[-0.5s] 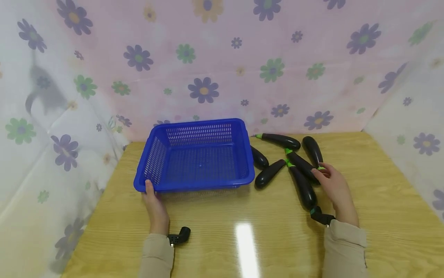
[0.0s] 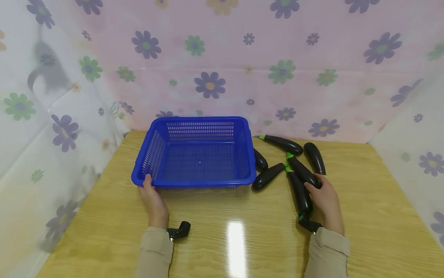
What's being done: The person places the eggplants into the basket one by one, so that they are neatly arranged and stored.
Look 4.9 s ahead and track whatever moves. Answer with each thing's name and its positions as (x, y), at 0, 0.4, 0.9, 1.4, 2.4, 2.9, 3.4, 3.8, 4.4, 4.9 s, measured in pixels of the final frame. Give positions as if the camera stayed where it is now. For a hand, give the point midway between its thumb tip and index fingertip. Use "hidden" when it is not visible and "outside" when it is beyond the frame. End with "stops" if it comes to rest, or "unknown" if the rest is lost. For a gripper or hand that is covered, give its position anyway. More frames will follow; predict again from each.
dark eggplant with green stem: (304, 171) (308, 168) (313, 161) (313, 160) (265, 151) (241, 157) (229, 164) (227, 165) (222, 168) (201, 182)
right hand: (316, 177) (324, 171) (329, 165) (332, 163) (286, 153) (260, 156) (244, 162) (242, 163) (239, 164) (241, 168)

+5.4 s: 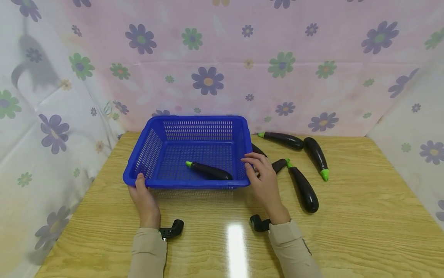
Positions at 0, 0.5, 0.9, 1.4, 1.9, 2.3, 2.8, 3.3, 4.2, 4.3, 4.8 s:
right hand: (248, 163) (259, 159) (268, 157) (283, 155) (296, 156) (300, 157) (304, 159) (300, 161) (294, 173) (294, 173) (295, 164)

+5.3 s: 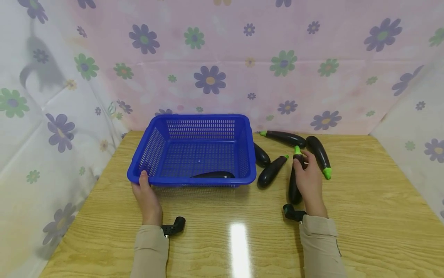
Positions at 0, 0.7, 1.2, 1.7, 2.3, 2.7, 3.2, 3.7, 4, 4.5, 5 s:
dark eggplant with green stem: (295, 178) (294, 170) (292, 170) (291, 167) (289, 165) stops

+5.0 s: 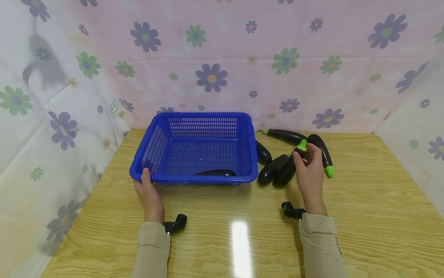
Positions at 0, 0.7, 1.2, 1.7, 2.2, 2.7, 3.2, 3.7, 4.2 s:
dark eggplant with green stem: (289, 167) (287, 167) (286, 168) (287, 166) (287, 165) (284, 166) (283, 167) (278, 169) (275, 171)
right hand: (305, 148) (303, 149) (301, 149) (304, 147) (305, 147) (300, 148) (297, 150) (287, 152) (281, 156)

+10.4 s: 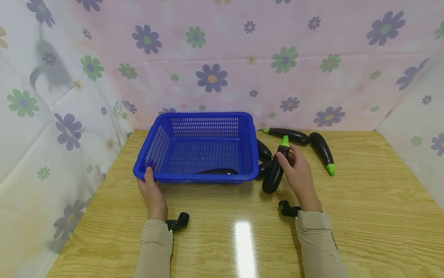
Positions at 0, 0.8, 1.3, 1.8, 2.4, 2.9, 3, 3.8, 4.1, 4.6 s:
dark eggplant with green stem: (276, 168) (274, 168) (272, 170) (272, 171) (271, 171) (271, 171) (271, 171) (270, 171) stops
right hand: (285, 148) (281, 150) (278, 152) (278, 152) (277, 153) (277, 153) (277, 153) (277, 153) (275, 153) (273, 154)

